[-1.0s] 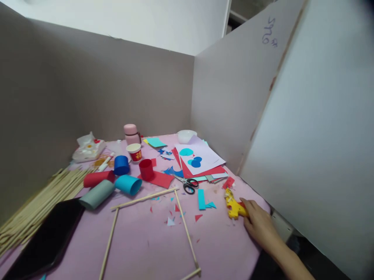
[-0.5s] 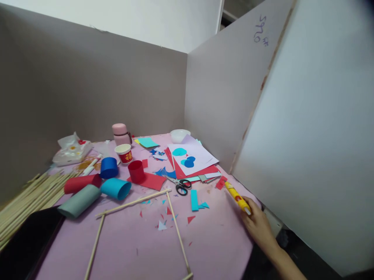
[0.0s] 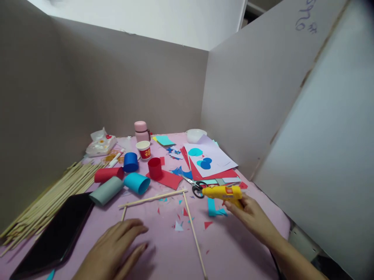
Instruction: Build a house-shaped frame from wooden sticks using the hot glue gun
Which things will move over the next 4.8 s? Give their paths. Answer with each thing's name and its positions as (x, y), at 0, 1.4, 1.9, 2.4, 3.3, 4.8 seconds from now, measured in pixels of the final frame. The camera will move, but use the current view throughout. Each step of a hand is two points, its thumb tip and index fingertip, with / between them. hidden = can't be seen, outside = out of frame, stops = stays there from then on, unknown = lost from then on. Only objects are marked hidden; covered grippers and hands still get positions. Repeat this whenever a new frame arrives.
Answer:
yellow hot glue gun: (227, 194) (207, 186) (203, 185) (207, 188) hidden (205, 190)
left hand: (149, 243)/(153, 227) (168, 196)/(172, 197) (167, 197)/(171, 198) (168, 199)/(171, 201) (166, 196)/(170, 199) (167, 194)/(170, 197)
right hand: (226, 200)/(224, 201) (201, 189)/(201, 200) (198, 190)/(198, 200) (201, 195)/(201, 207) unknown

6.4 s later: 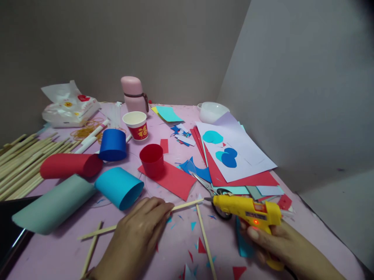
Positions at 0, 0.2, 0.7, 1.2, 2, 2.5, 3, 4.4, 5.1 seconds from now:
yellow hot glue gun: (252, 212) (255, 210) (255, 209) (254, 210) (254, 211) (242, 223) (225, 240) (151, 268) outside
wooden stick: (144, 219) (144, 219) (143, 220) (144, 220) (144, 219) (154, 222) (154, 222) (145, 227) (148, 226)
left hand: (171, 215)/(176, 211) (170, 215)/(176, 213) (169, 216)/(177, 212) (169, 216)/(176, 212) (172, 222)/(177, 207) (72, 237)/(84, 237) (83, 260)/(97, 234) (60, 261)/(83, 243) (68, 251)/(87, 247)

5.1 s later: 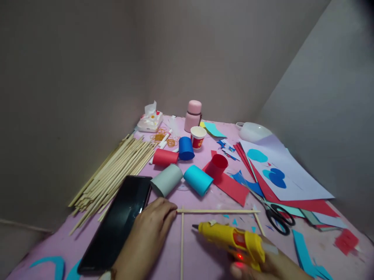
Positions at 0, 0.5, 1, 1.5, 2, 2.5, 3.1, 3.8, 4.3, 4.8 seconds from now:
yellow hot glue gun: (236, 241) (255, 239) outside outside outside outside outside (255, 250) (227, 230) (219, 227)
left hand: (177, 209)/(181, 213) (182, 213)/(185, 207) (191, 216)/(193, 198) (182, 212)/(188, 198) (183, 211)/(187, 198) (182, 212)/(188, 199) (181, 214)/(189, 203) (178, 213)/(184, 209) (178, 212)/(184, 213) (178, 209)/(184, 208)
right hand: outside/(210, 233) (243, 273)/(234, 260) outside outside outside outside outside outside (214, 254)/(215, 254) (206, 249)/(203, 240)

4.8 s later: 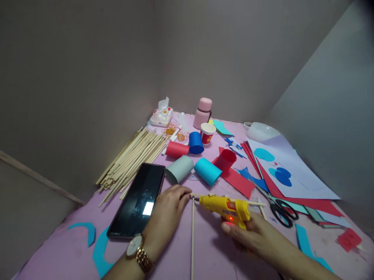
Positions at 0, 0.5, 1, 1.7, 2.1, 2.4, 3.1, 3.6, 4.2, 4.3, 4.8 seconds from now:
yellow hot glue gun: (228, 209) (227, 207) (227, 207) (227, 207) (227, 207) (227, 207) (229, 208) (261, 203) (291, 207) (296, 206) (321, 200)
right hand: (217, 225)/(213, 221) (215, 221)/(211, 219) (215, 222)/(210, 215) (213, 223)/(208, 211) (212, 225)/(210, 214) (213, 224)/(208, 210) (218, 224)/(219, 224) (249, 211)/(251, 232) (291, 219)/(268, 232) unknown

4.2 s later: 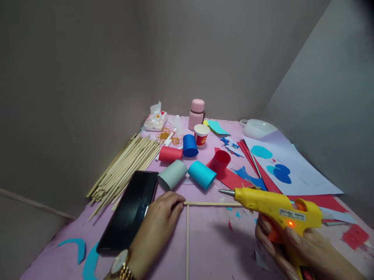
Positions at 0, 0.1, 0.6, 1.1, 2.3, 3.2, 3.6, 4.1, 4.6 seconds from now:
yellow hot glue gun: (285, 212) (289, 210) (314, 204) outside outside outside outside stops
wooden stick: (221, 205) (222, 204) (221, 202) (229, 202) stops
left hand: (184, 202)/(189, 205) (184, 202)/(189, 205) (185, 202)/(187, 202) (217, 234)/(218, 204) unknown

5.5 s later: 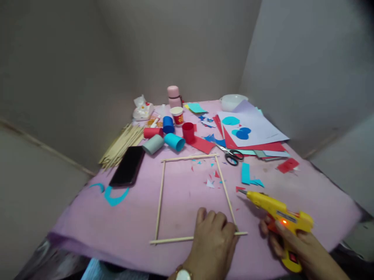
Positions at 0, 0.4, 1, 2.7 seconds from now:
yellow hot glue gun: (283, 215) (281, 213) (277, 208) (277, 209)
wooden stick: (199, 238) (202, 240) (191, 233) (190, 230)
left hand: (235, 235)/(234, 234) (238, 248)/(232, 236) (210, 230)/(216, 230) (211, 229)/(216, 230)

